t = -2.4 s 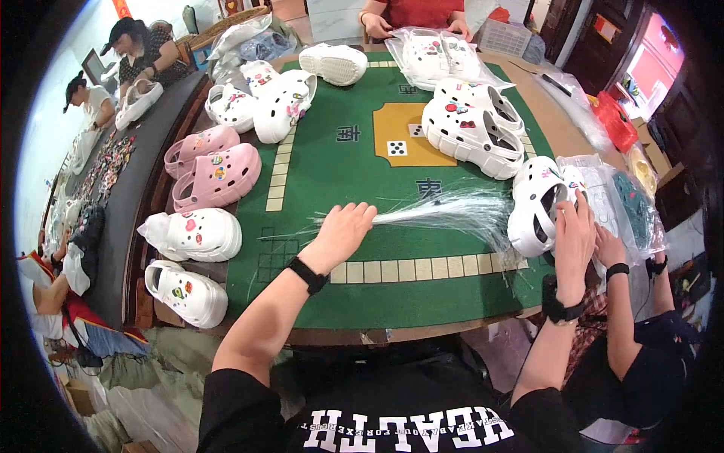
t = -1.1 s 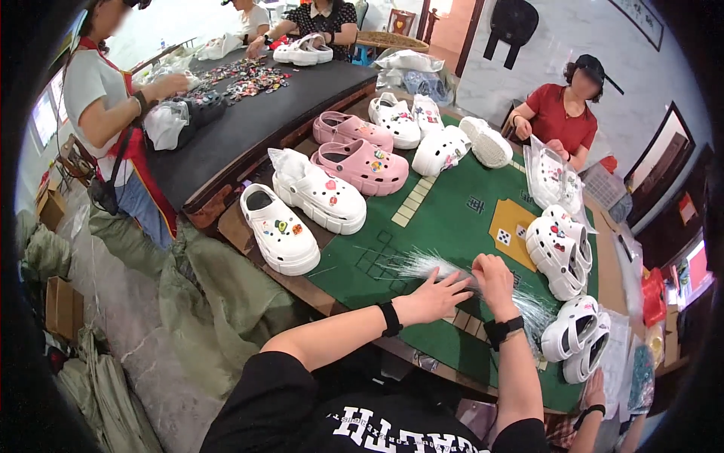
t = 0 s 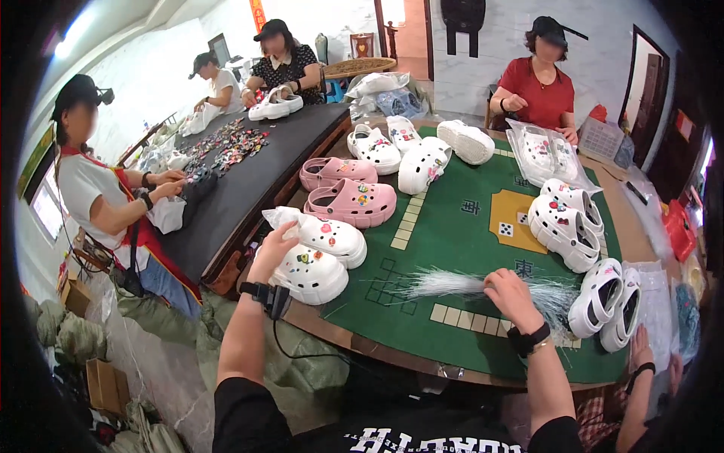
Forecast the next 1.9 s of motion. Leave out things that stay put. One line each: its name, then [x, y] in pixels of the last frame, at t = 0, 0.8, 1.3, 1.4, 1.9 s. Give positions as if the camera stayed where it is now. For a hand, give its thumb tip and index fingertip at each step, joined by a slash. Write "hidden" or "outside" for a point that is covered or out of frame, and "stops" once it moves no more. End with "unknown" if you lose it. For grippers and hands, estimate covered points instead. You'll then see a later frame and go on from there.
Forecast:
white clog with pink charms: [328, 237] [356, 252] [397, 293] [397, 293] [385, 290]
white clog with avocado charm: [303, 272] [400, 283] [452, 307] stops
translucent plastic bag: [281, 219] [281, 219] [281, 219] [281, 219] [349, 323]
bundle of clear plastic ties: [481, 287] [550, 281] stops
left hand: [298, 240]/[295, 222] [345, 267]/[359, 253] [354, 332]/[365, 312] [334, 336]/[332, 314] [393, 368]/[340, 326]
right hand: [489, 292]/[491, 285] [485, 306]/[488, 279] [467, 316]/[466, 294] [441, 335]/[433, 312] [378, 347]/[371, 332]

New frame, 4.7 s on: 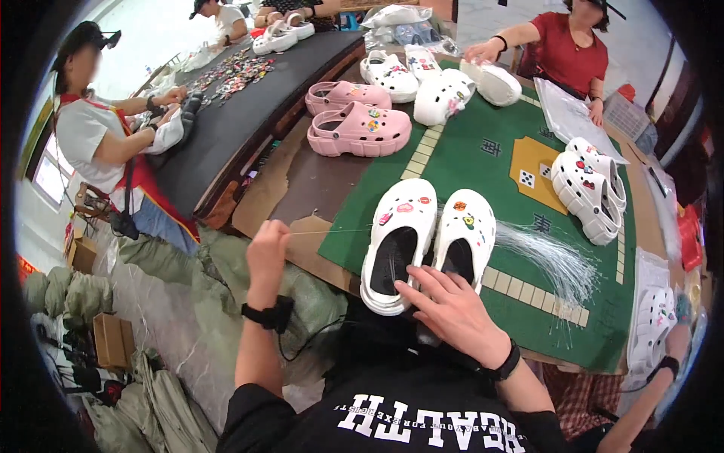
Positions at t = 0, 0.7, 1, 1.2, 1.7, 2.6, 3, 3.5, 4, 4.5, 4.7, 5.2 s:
thin clear plastic tie: [322, 231] [407, 261] [421, 323] [476, 297] [477, 310] [429, 294] [431, 280] [426, 277] [417, 281] [408, 285] [404, 287] [408, 292]
left hand: [288, 236]/[283, 236] [342, 306]/[342, 302] [394, 329]/[394, 326] [359, 321]/[359, 320] [356, 325]/[355, 323] [427, 322]/[437, 303] [433, 309]/[439, 276] [416, 303]/[423, 295] [336, 333]/[343, 328] [414, 330]/[426, 321] [396, 328]/[408, 324] [404, 336]/[414, 335]
right hand: [421, 314]/[404, 286] [412, 322]/[401, 294] [512, 265]/[484, 267] [577, 250]/[551, 254] [563, 257]/[551, 257] [459, 289]/[450, 283] [473, 284]/[467, 278] [459, 273]/[450, 264] [392, 306]/[382, 296] [395, 280]/[387, 274] [396, 270]/[386, 269] [439, 253]/[426, 254]

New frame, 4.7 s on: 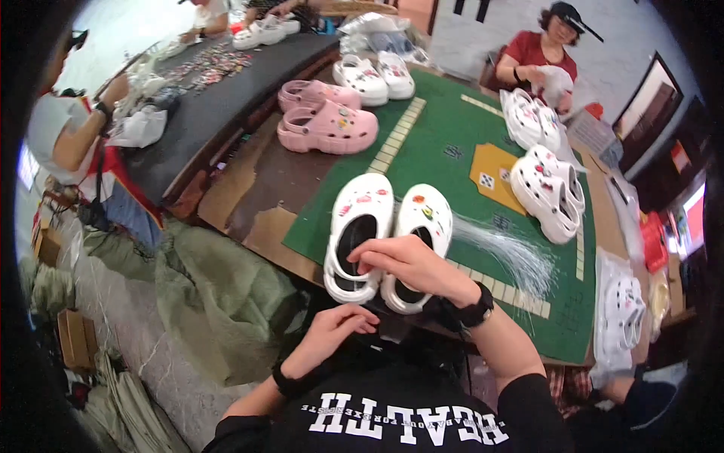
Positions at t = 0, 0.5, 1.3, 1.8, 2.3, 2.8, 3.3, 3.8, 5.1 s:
thin clear plastic tie: [373, 277] [377, 281] [393, 276] [377, 290] [373, 293] hidden hidden hidden [409, 300]
left hand: [365, 319]/[375, 316] [373, 327]/[382, 327] [437, 322]/[441, 289] [319, 330]/[322, 319] [339, 333]/[343, 324] [379, 300]/[377, 294] [377, 292]/[381, 285] [375, 293]/[383, 286] [422, 314]/[428, 304]
right hand: [367, 258]/[357, 259] [409, 242]/[395, 244] [458, 222]/[434, 231] [459, 208]/[437, 218] [372, 266]/[368, 273] [383, 242]/[368, 245] [386, 260]/[374, 253] [387, 252]/[383, 250] [427, 316]/[438, 263]

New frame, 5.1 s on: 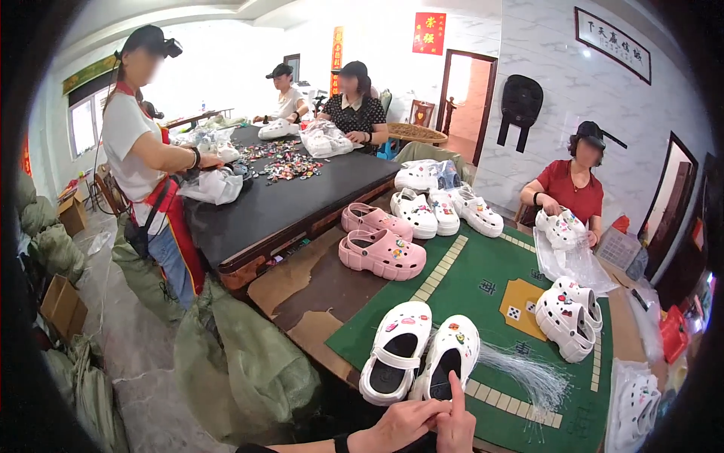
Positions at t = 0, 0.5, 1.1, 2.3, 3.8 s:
thin clear plastic tie: [430, 402] [440, 416] [441, 417] [425, 416] [431, 419]
left hand: [439, 416]/[445, 407] [434, 420]/[438, 413] [436, 421]/[438, 416] [417, 417]/[421, 414] [419, 419]/[419, 413]
right hand: [446, 413]/[460, 373] [445, 420]/[449, 413] [446, 422]/[447, 416] [435, 423]/[437, 413] [434, 421]/[441, 417]

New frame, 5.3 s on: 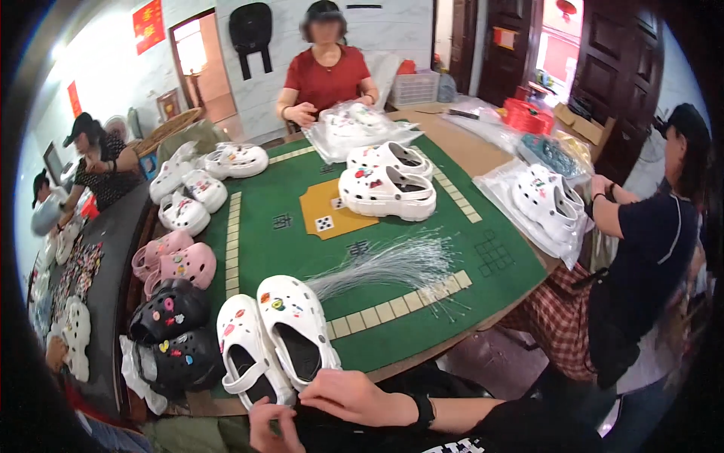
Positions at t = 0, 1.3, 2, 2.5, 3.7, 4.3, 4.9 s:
thin clear plastic tie: [296, 400] [282, 400] [297, 404] [307, 400] [310, 396] stops
left hand: [282, 407]/[278, 406] [265, 406]/[257, 400] [298, 403]/[291, 401] [308, 403]/[299, 401] [305, 399]/[302, 395] [298, 401]/[294, 396] [306, 400]/[299, 398]
right hand: [308, 405]/[306, 398] [292, 400]/[292, 394] [303, 408]/[300, 397] [313, 402]/[313, 395] [315, 396]/[307, 390] [322, 392]/[317, 383] [320, 388]/[318, 382]

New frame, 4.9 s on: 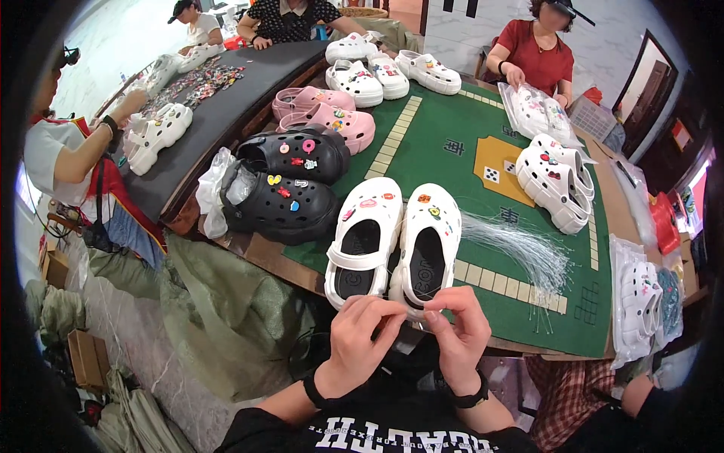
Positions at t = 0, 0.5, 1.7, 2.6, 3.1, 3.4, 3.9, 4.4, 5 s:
thin clear plastic tie: [415, 314] [413, 314] [418, 314] [419, 314] [412, 313] [412, 313] [402, 307] [389, 296] [406, 314]
left hand: [398, 315]/[398, 310] [397, 314]/[397, 310] [398, 314]/[398, 310] [396, 314]/[397, 311] [398, 314]/[398, 310] [400, 314]/[399, 310] [388, 312]/[389, 307] [374, 306]/[373, 300] [404, 323]/[402, 313]
right hand: [424, 312]/[429, 306] [416, 316]/[421, 308] [427, 310]/[436, 302] [432, 307]/[438, 300] [414, 314]/[420, 307] [419, 313]/[424, 307] [415, 300]/[419, 295] [401, 298]/[399, 287] [406, 317]/[411, 309]

